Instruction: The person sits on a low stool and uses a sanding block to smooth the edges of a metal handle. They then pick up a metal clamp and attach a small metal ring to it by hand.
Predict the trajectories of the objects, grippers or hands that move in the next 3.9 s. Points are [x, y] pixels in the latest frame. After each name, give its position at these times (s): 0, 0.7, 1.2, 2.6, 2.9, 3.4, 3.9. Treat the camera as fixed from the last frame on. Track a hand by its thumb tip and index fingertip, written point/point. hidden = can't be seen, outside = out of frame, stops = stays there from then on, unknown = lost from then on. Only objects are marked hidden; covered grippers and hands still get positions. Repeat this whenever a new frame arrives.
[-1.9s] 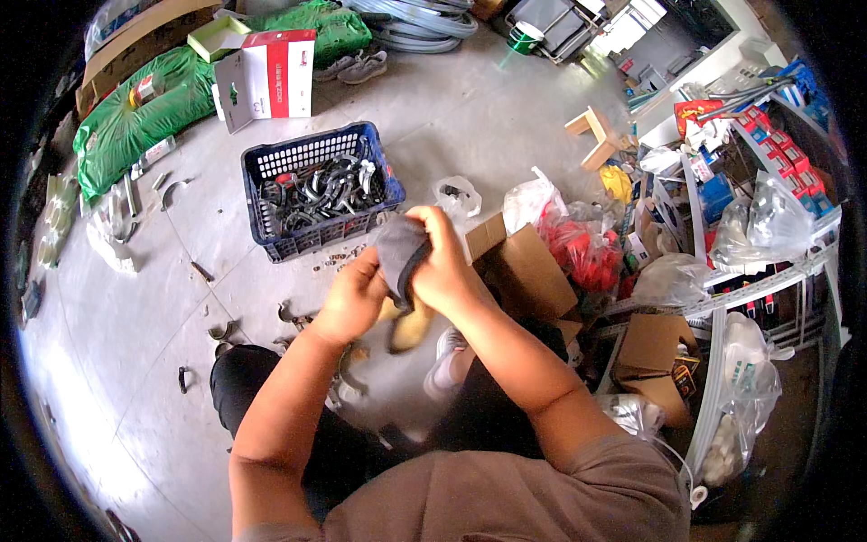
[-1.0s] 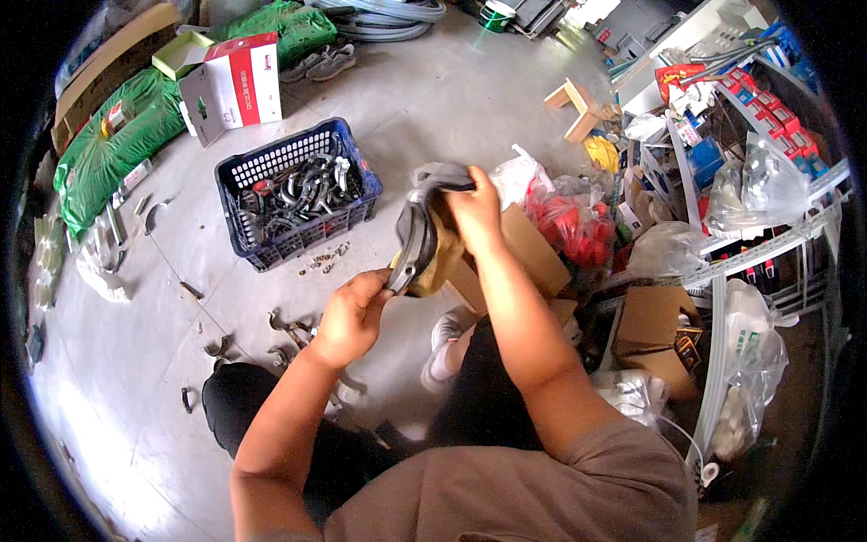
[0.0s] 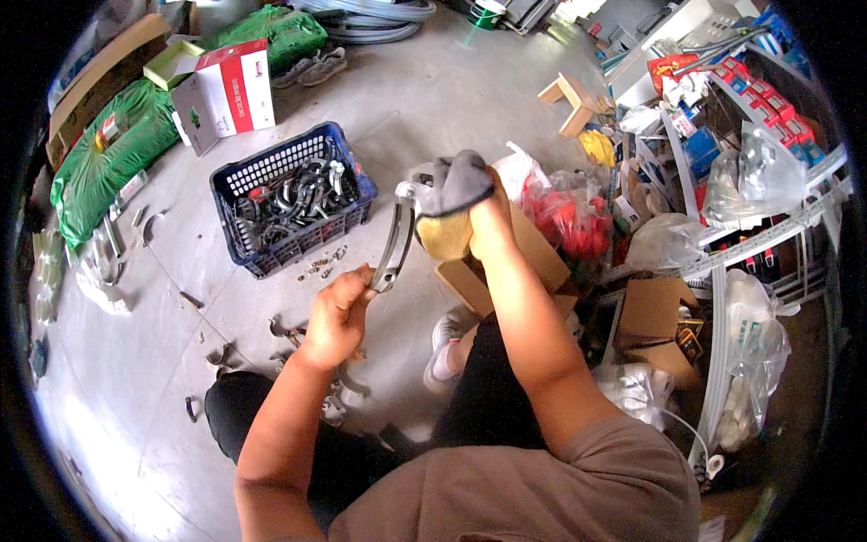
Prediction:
grey and yellow cloth: [451, 203] [473, 188] [427, 233] [403, 249] [371, 255] [378, 303] [420, 277]
curved metal pipe clamp half: [398, 237] [371, 242] [349, 247] [356, 259] [359, 279] [339, 230] [342, 270]
left hand: [370, 295]/[379, 280] [353, 267]/[373, 262] [327, 252]/[356, 254] [335, 263]/[364, 273] [329, 259]/[347, 255] [320, 248]/[342, 246] [330, 284]/[348, 291]
right hand: [463, 168]/[461, 164] [499, 158]/[484, 149] [439, 190]/[433, 175] [387, 215]/[395, 196] [367, 222]/[384, 204] [354, 274]/[344, 260] [428, 260]/[420, 242]

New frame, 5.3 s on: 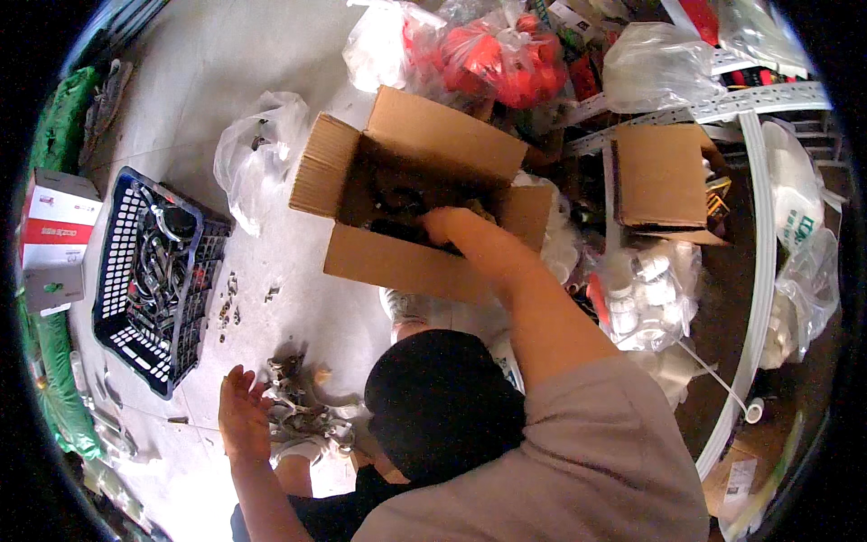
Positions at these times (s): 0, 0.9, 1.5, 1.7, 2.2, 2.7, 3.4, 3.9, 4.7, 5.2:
grey and yellow cloth: hidden [455, 228] [281, 508] [273, 522] [250, 459] [204, 425] [220, 434] [210, 385] [209, 473] [191, 359]
curved metal pipe clamp half: hidden [400, 211] [186, 465] [199, 460] [223, 447] [219, 446] [256, 461] [222, 472] [211, 470] [214, 455]
left hand: [225, 379]/[239, 367] [235, 384]/[251, 368] [161, 449]/[165, 412] [160, 462]/[164, 429] [189, 448]/[212, 420] [193, 446]/[228, 441] [210, 452]/[243, 447] [197, 480]/[220, 458] [268, 491]/[240, 484] [270, 475]/[244, 474]
right hand: [436, 238]/[416, 227] [447, 209]/[434, 203] [268, 499]/[242, 495] [236, 513]/[172, 485] [222, 437]/[172, 411] [183, 421]/[131, 374] [204, 431]/[147, 369] [149, 361]/[127, 319] [179, 466]/[129, 432] [160, 342]/[113, 291]

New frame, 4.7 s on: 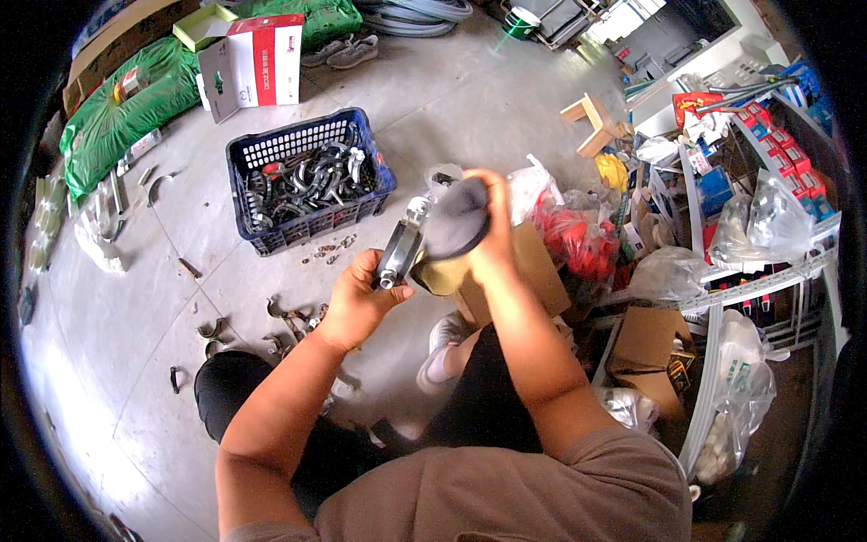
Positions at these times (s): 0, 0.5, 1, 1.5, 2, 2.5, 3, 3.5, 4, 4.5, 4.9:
grey and yellow cloth: [452, 230] [476, 204] [463, 214] [389, 277] [391, 274] [420, 288] [405, 294] [456, 233] [548, 295] hidden hidden
curved metal pipe clamp half: [401, 247] [398, 248] [379, 238] [358, 226] [357, 238] [354, 254] [363, 253] hidden hidden hidden hidden
left hand: [412, 291]/[401, 272] [409, 292]/[397, 276] [398, 277]/[390, 256] [341, 227]/[377, 224] [339, 227]/[364, 222] [325, 231]/[351, 223] [308, 252]/[316, 257] [316, 253]/[323, 253] [335, 283]/[340, 282] [358, 297]/[359, 300] [374, 290]/[377, 292]
right hand: [441, 213]/[459, 178] [473, 188]/[499, 161] [469, 188]/[489, 164] [399, 260]/[395, 205] [398, 257]/[393, 213] [406, 271]/[397, 264] [377, 255]/[376, 254] [461, 194]/[464, 173] [553, 277]/[561, 261] [479, 326]/[475, 322] [505, 310]/[501, 302]

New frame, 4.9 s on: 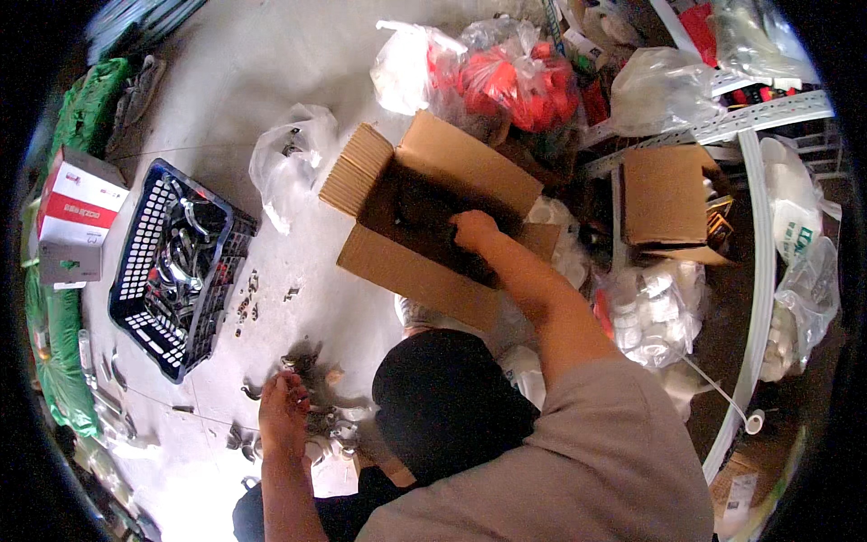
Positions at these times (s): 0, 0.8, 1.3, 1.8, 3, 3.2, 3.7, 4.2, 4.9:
grey and yellow cloth: hidden [280, 493] [215, 431] [189, 330] [212, 421] [242, 386] [257, 462] [260, 446] [248, 421]
curved metal pipe clamp half: hidden [168, 434] [209, 439] [266, 434] [225, 447] [288, 491] [279, 492] [259, 467] [251, 449]
left hand: [280, 380]/[286, 375] [154, 427]/[157, 384] [180, 438]/[204, 415] [222, 440]/[268, 433] [199, 439]/[232, 437] [257, 483]/[297, 480] [239, 469]/[285, 474] [202, 450]/[244, 436] [284, 465]/[282, 456]
right hand: [462, 234]/[453, 223] [241, 476]/[225, 463] [205, 428]/[181, 384] [179, 281]/[169, 241] [197, 409]/[159, 388] [178, 347]/[160, 333] [198, 448]/[178, 425] [177, 411]/[173, 401] [214, 404]/[168, 349]

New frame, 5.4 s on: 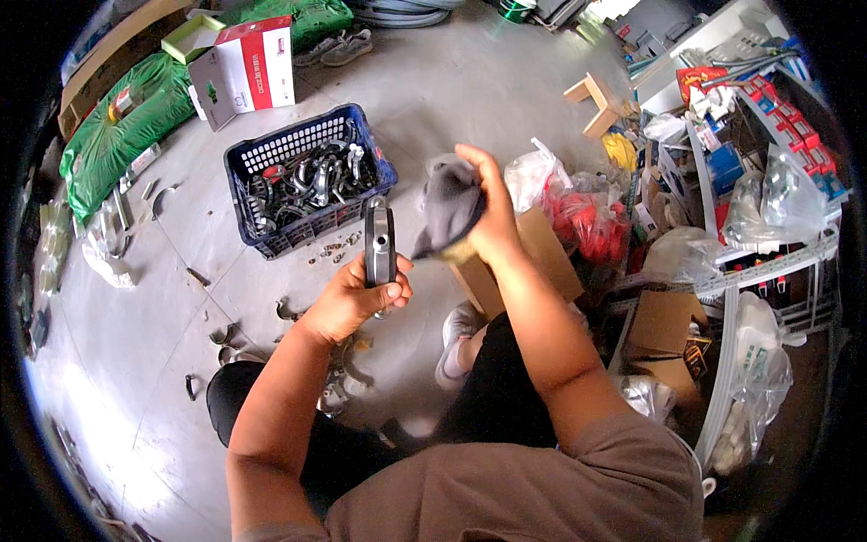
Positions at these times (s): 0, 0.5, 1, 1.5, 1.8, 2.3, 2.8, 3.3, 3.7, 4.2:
grey and yellow cloth: [451, 209] [446, 235] [429, 239] [442, 226] [386, 268] [397, 293] [414, 256] [442, 278] [400, 254] [508, 212]
curved metal pipe clamp half: [379, 247] [382, 243] [408, 283] [381, 253] [357, 230] [354, 236] [380, 268] [352, 264] hidden hidden
left hand: [401, 291]/[405, 267] [401, 280]/[404, 261] [409, 313]/[411, 300] [362, 245]/[401, 257] [343, 234]/[384, 229] [330, 226]/[373, 221] [352, 240]/[396, 257] [333, 232]/[371, 270] [263, 216]/[285, 215] [295, 220]/[304, 220]
right hand: [431, 205]/[454, 155] [433, 215]/[437, 172] [444, 191]/[442, 170] [440, 201]/[457, 162] [394, 246]/[400, 189] [395, 257]/[393, 233] [418, 217]/[420, 202] [416, 253]/[404, 246] [396, 216]/[396, 214] [522, 168]/[529, 151]

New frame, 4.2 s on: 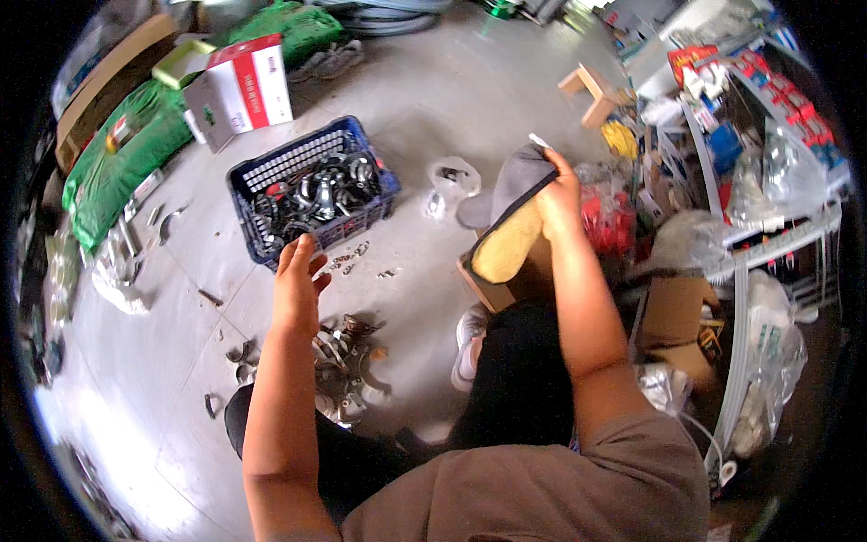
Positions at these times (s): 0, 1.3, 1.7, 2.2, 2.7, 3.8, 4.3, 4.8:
grey and yellow cloth: [511, 213] [510, 302] [523, 262] [450, 304] [404, 263] [472, 209] [411, 292] [432, 270]
curved metal pipe clamp half: hidden hidden [509, 204] [373, 233] [388, 217] [369, 245] [378, 241] [360, 252]
left hand: [303, 237]/[312, 237] [393, 283]/[391, 288] [418, 276]/[414, 273] [388, 240]/[392, 214] [413, 291]/[418, 269] [344, 234]/[364, 250] [351, 240]/[401, 242] [334, 257]/[364, 269]
right hand: [521, 168]/[526, 150] [507, 288]/[507, 283] [529, 229]/[521, 225] [440, 254]/[418, 242] [413, 253]/[433, 201] [488, 170]/[508, 143] [390, 251]/[407, 182] [420, 244]/[407, 216]

